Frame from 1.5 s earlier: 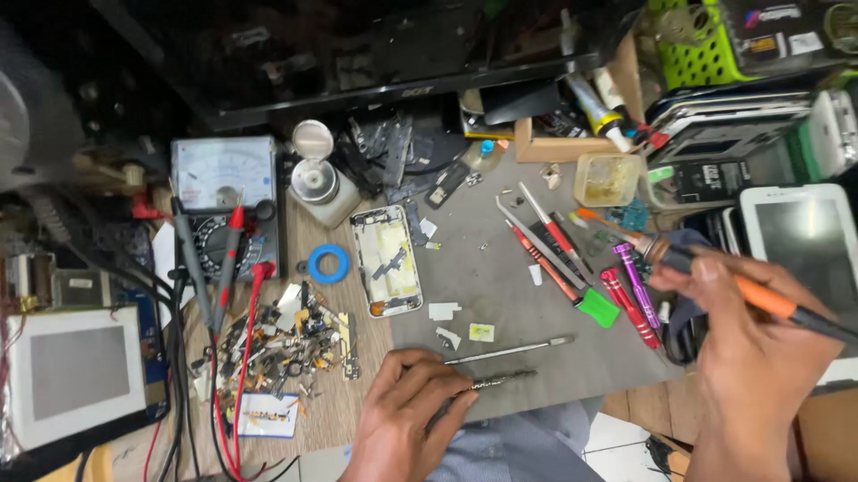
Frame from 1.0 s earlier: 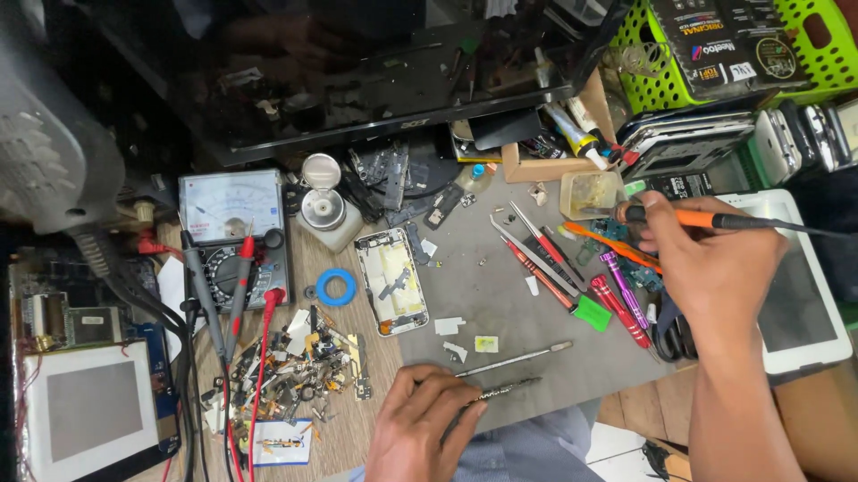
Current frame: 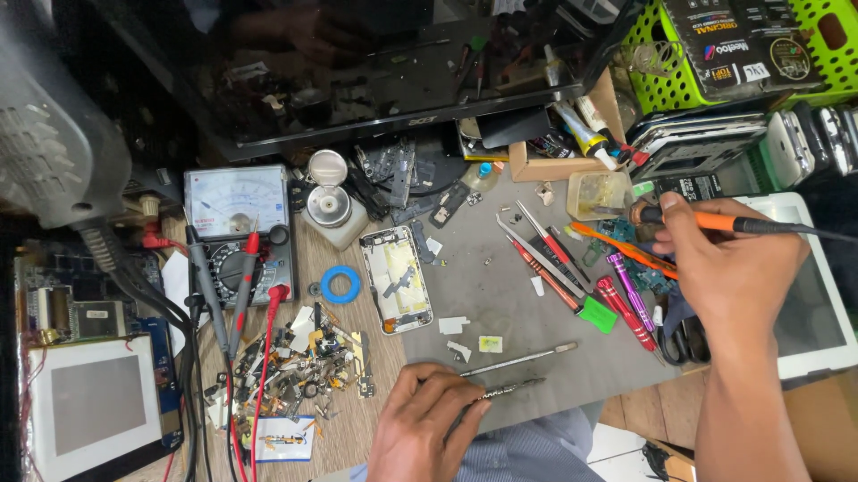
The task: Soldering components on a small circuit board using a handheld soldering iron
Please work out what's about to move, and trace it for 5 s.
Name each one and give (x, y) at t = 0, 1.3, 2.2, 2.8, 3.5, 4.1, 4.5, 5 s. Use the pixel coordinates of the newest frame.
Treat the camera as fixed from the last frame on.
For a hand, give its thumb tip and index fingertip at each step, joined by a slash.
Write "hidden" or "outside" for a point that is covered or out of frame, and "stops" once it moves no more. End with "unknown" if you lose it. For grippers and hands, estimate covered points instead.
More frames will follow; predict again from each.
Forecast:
orange-handled soldering iron: (662, 216) (663, 213) (662, 214) (755, 200) (724, 63) (703, 63) (701, 70) (688, 68)
right hand: (669, 195)/(671, 217) (672, 191)/(672, 214) (671, 191)/(673, 211) (775, 187)/(774, 195) (721, 66)/(736, 47) (702, 72)/(716, 49) (701, 80)/(707, 59) (690, 80)/(691, 63)

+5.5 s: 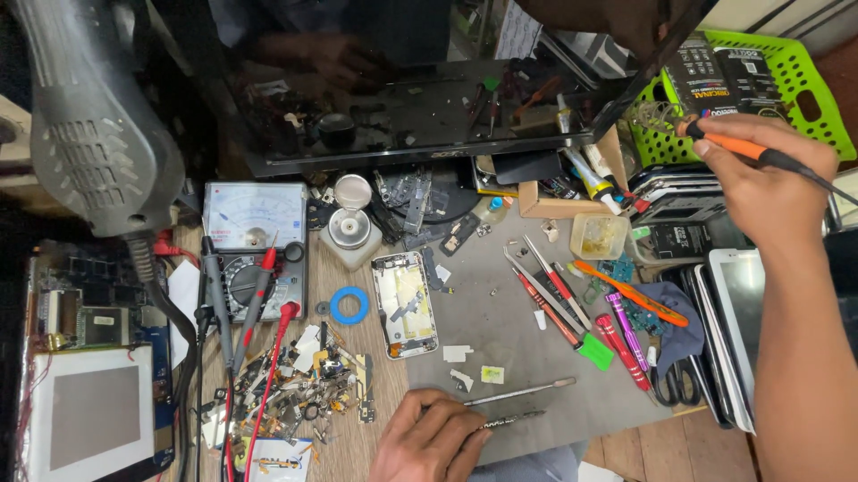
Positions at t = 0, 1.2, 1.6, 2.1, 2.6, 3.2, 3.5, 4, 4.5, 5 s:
orange-handled soldering iron: (698, 131) (716, 124) (708, 124) (709, 127) (712, 126) (706, 121) (718, 126) (711, 131) (705, 129) (699, 129)
right hand: (701, 139)/(705, 125) (720, 120)/(730, 112) (711, 124)/(719, 112) (717, 123)/(725, 119) (716, 124)/(727, 114) (709, 118)/(720, 109) (725, 120)/(737, 112) (714, 134)/(723, 121) (703, 139)/(712, 119) (702, 137)/(704, 123)

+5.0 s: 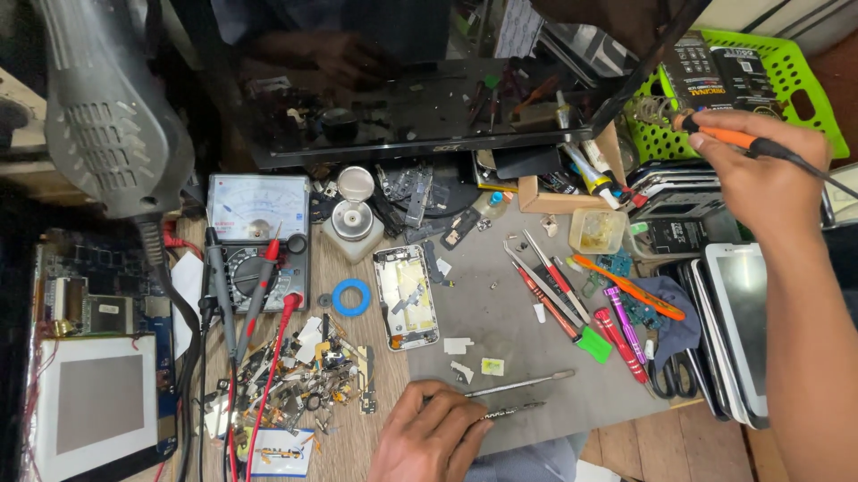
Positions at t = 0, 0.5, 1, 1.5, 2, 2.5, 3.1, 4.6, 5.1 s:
orange-handled soldering iron: (693, 125) (821, 169) (800, 218) (715, 327) (613, 406) (604, 399) (600, 401) (588, 384) (584, 387)
left hand: (493, 417)/(484, 410) (495, 417)/(484, 408) (491, 420)/(484, 403) (485, 423)/(464, 389) (487, 431)/(481, 388) (486, 437)/(484, 408) (482, 445)/(466, 403) (487, 437)/(488, 411) (507, 444)/(490, 405)
right hand: (695, 132)/(698, 118) (849, 169)/(834, 162) (825, 211)/(814, 228) (733, 334)/(726, 308) (620, 416)/(613, 397) (611, 404)/(601, 382) (606, 407)/(598, 387) (596, 390)/(588, 370) (595, 397)/(580, 374)

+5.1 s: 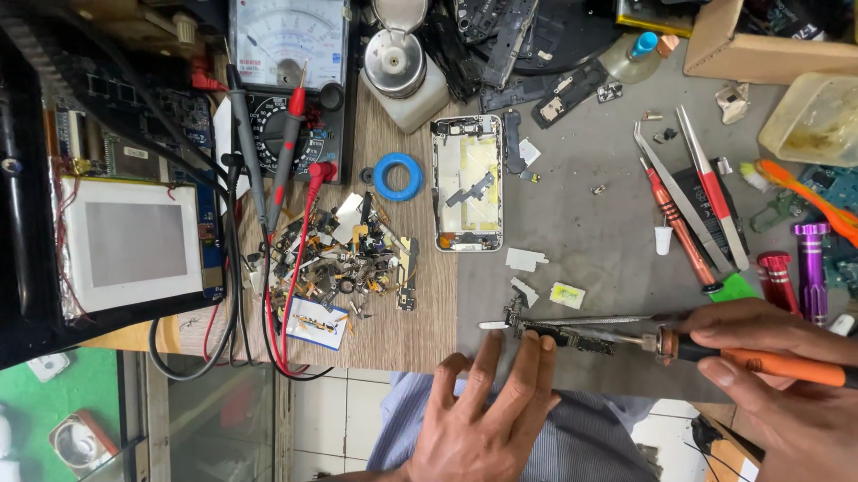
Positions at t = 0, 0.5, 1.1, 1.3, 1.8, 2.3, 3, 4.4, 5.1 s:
orange-handled soldering iron: (697, 349) (688, 343) (686, 341) (684, 339) (685, 339) (682, 334) (681, 329) stops
left hand: (558, 393)/(548, 343) (566, 387)/(554, 337) (557, 393)/(548, 337) (557, 396)/(549, 336) (555, 392)/(548, 337) (553, 392)/(546, 338) (549, 392)/(544, 338) (539, 403)/(542, 336) (540, 402)/(542, 336)
right hand: (709, 367)/(697, 333) (699, 352)/(687, 329) (699, 347)/(682, 327) (698, 347)/(677, 323) (695, 343)/(680, 324) (693, 344)/(675, 316) (697, 333)/(678, 306) (706, 320)/(683, 306) (707, 324)/(684, 306)

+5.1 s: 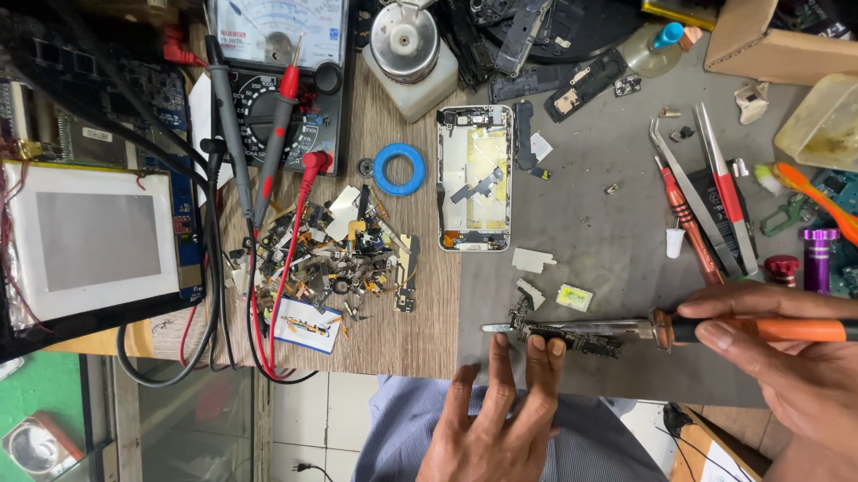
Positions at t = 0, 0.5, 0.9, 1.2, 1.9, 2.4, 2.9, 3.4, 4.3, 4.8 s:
orange-handled soldering iron: (690, 329) (689, 331) (689, 331) (689, 330) (687, 330) (687, 330) (688, 330) (686, 329) (732, 331) (730, 325)
left hand: (552, 411)/(553, 341) (556, 409)/(554, 340) (555, 406)/(554, 342) (551, 412)/(554, 340) (553, 405)/(553, 343) (559, 405)/(553, 343) (554, 401)/(555, 342) (555, 400)/(555, 344) (584, 405)/(566, 347) (531, 354)/(527, 312)
right hand: (713, 327)/(690, 308) (708, 326)/(687, 310) (706, 327)/(686, 314) (707, 329)/(687, 310) (705, 331)/(687, 311) (705, 328)/(686, 312) (706, 329)/(686, 313) (704, 328)/(684, 310) (756, 339)/(737, 304) (747, 337)/(743, 306)

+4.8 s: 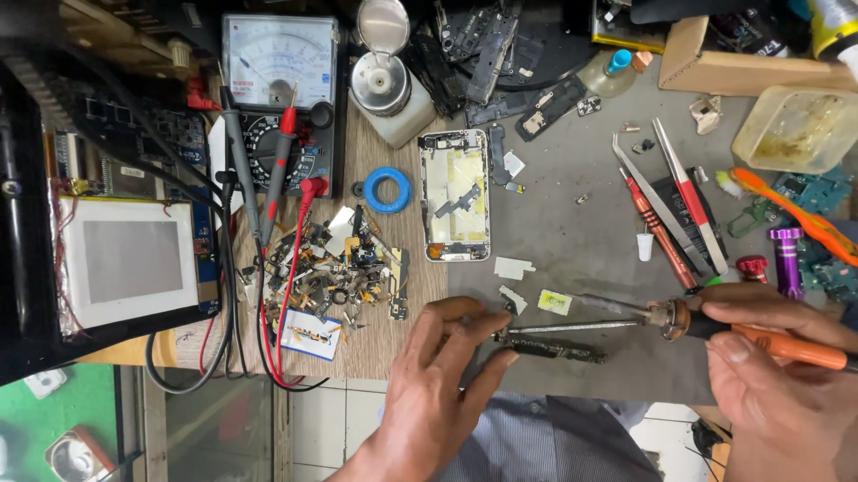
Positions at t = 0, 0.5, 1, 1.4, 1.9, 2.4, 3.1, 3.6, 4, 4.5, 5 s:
orange-handled soldering iron: (708, 324) (708, 322) (707, 322) (704, 320) (704, 319) (705, 319) (707, 318) (705, 319) (742, 320) stops
small narrow phone circuit board: (550, 347) (550, 353) (549, 355) (548, 352) (547, 353) (544, 357) (548, 360) (546, 362) (522, 326) (524, 321) (522, 315)
left hand: (509, 355)/(505, 315) (510, 365)/(505, 346) (508, 363)/(504, 346) (504, 359)/(506, 326) (503, 357)/(503, 327) (498, 362)/(504, 349) (493, 364)/(505, 356) (496, 370)/(504, 363) (480, 367)/(467, 355) (482, 367)/(475, 357) (483, 366)/(479, 351)
right hand: (725, 336)/(718, 306) (726, 334)/(720, 308) (722, 334)/(719, 307) (722, 329)/(716, 305) (720, 329)/(716, 302) (722, 327)/(717, 305) (724, 329)/(717, 299) (720, 329)/(716, 302) (766, 342)/(755, 309) (761, 342)/(750, 310) (759, 339)/(749, 310)

